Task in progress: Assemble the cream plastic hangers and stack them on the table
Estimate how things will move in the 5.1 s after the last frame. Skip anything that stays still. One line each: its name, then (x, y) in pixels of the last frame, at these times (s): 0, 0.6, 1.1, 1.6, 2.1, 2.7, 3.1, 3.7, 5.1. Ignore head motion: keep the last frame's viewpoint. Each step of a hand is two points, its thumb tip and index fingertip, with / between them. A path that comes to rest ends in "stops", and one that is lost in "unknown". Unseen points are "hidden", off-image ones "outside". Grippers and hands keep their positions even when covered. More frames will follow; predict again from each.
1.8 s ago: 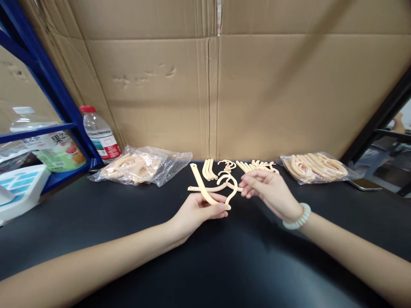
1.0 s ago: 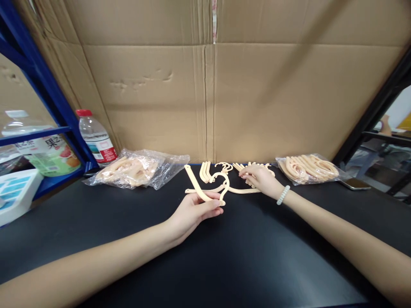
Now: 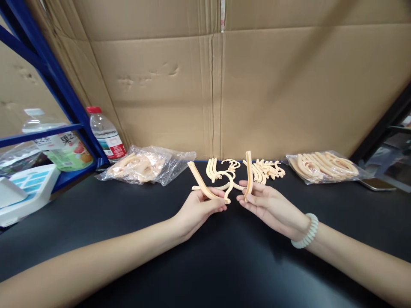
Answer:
cream plastic hanger arm: (249, 178) (251, 185) (252, 185) (250, 188) (252, 190) (259, 191) (263, 189) (259, 194) (254, 193)
left hand: (229, 202)/(226, 197) (233, 212)/(229, 206) (233, 214)/(230, 209) (233, 217)/(229, 212) (233, 213)/(226, 208) (222, 196)/(218, 194) (206, 191)/(204, 190) (204, 195)/(204, 195) (200, 190)/(204, 188)
right hand: (244, 196)/(242, 184) (239, 204)/(236, 196) (236, 204)/(233, 199) (235, 208)/(234, 206) (231, 211)/(232, 206) (253, 199)/(252, 193) (265, 194)/(264, 189) (260, 195)/(263, 195) (265, 190)/(264, 191)

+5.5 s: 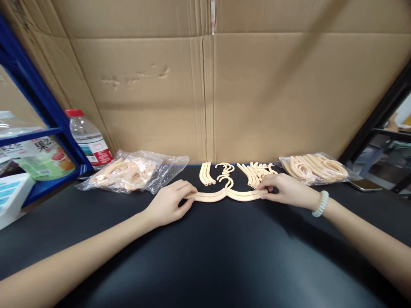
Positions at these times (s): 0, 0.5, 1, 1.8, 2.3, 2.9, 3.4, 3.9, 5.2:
right hand: (260, 194)/(258, 195) (261, 194)/(258, 193) (260, 194)/(259, 196) (250, 203)/(248, 206) (240, 225)/(234, 226) stops

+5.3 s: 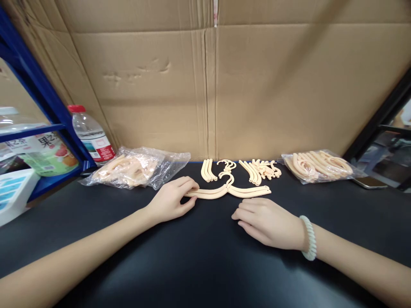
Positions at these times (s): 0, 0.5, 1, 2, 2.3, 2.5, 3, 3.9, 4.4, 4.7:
cream plastic hanger arm: (202, 171) (202, 171) (207, 171) (211, 180) (215, 215) (209, 209) (204, 198) (206, 199) (208, 201) (209, 203)
cream plastic hanger hook: (228, 166) (228, 166) (226, 164) (240, 183) (230, 185) (228, 187) (238, 176) (241, 186) stops
left hand: (194, 196)/(199, 192) (194, 181)/(202, 181) (206, 176)/(210, 179) (207, 188)/(215, 191) (215, 211)/(220, 221) (212, 201)/(212, 210) (213, 196)/(211, 184) (216, 202)/(212, 202) (218, 204)/(213, 206) (219, 206)/(215, 209)
right hand: (241, 221)/(237, 224) (241, 188)/(235, 189) (226, 170)/(227, 169) (254, 169)/(250, 169) (241, 191)/(236, 195) (238, 195)/(233, 198) (236, 201)/(236, 196) (232, 204)/(235, 208) (232, 200)/(231, 203) (233, 204)/(237, 207)

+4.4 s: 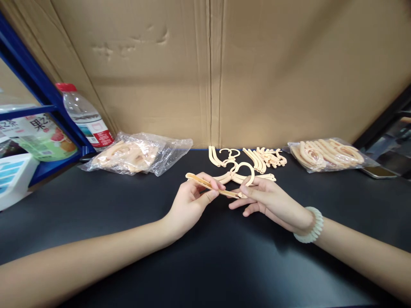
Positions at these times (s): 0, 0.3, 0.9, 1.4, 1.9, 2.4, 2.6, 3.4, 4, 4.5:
cream plastic hanger arm: (212, 187) (213, 189) (214, 191) (213, 188) (216, 183) (211, 178) (212, 177) (209, 175) (206, 178) (205, 180)
cream plastic hanger hook: (250, 170) (248, 171) (250, 172) (252, 173) (241, 177) (232, 169) (233, 168) (231, 168) (230, 172) (224, 181)
cream plastic hanger arm: (253, 159) (253, 159) (253, 159) (253, 159) (253, 159) (253, 156) (253, 156) (262, 139) (255, 159) (250, 171)
left hand: (223, 190)/(218, 192) (224, 192)/(219, 195) (225, 195)/(222, 196) (227, 193)/(221, 190) (233, 195)/(229, 183) (233, 194)/(225, 193) (233, 193)/(225, 192) (233, 192)/(224, 191) (232, 197)/(223, 192) (232, 201)/(222, 196)
right hand: (238, 187)/(235, 190) (238, 190)/(242, 193) (237, 191)/(245, 194) (236, 191)/(245, 195) (233, 192)/(234, 198) (256, 162)/(253, 162) (254, 166)/(251, 166) (271, 147)/(263, 148) (244, 179)/(245, 166) (234, 195)/(232, 187)

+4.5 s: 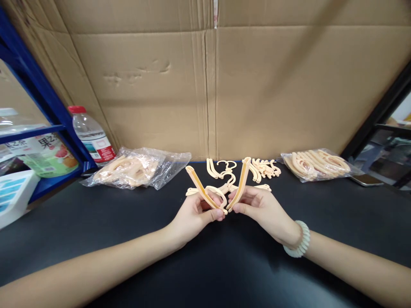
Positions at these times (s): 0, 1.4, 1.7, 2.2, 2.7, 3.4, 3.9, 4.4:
cream plastic hanger arm: (204, 193) (201, 192) (199, 189) (201, 179) (207, 200) (209, 199) stops
cream plastic hanger hook: (221, 193) (221, 185) (216, 178) (231, 158) (233, 175) stops
cream plastic hanger arm: (243, 184) (234, 186) (247, 184) (254, 184) (256, 198) (254, 198) stops
left hand: (229, 212)/(220, 208) (228, 210)/(217, 207) (226, 203)/(216, 199) (196, 173)/(191, 170) (194, 198)/(192, 196) (196, 199)/(198, 199) stops
right hand: (230, 207)/(229, 199) (225, 210)/(227, 209) (232, 204)/(230, 195) (261, 187)/(263, 184) (264, 198)/(268, 194) (263, 195)/(266, 194) (262, 196)/(262, 193) (256, 193)/(250, 193)

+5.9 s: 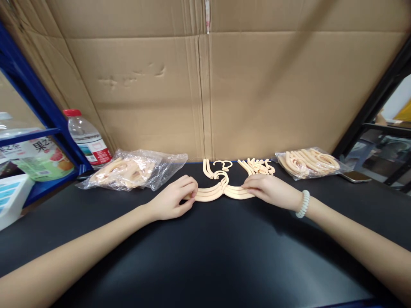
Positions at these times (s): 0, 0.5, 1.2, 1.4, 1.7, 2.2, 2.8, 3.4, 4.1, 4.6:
left hand: (192, 198)/(192, 202) (196, 196)/(197, 200) (195, 195)/(197, 197) (194, 196)/(195, 198) (191, 194)/(191, 197) (185, 196)/(189, 197) (185, 196)/(189, 197) (186, 196)/(190, 197) (188, 192)/(190, 193) (207, 177)/(211, 177)
right hand: (246, 189)/(240, 192) (249, 197)/(245, 192) (255, 193)/(249, 185) (258, 184)/(253, 181) (258, 180)/(256, 181) (259, 180)/(257, 183) (259, 181)/(257, 184) (259, 180)/(257, 183) (257, 180)/(255, 182) (229, 168)/(222, 166)

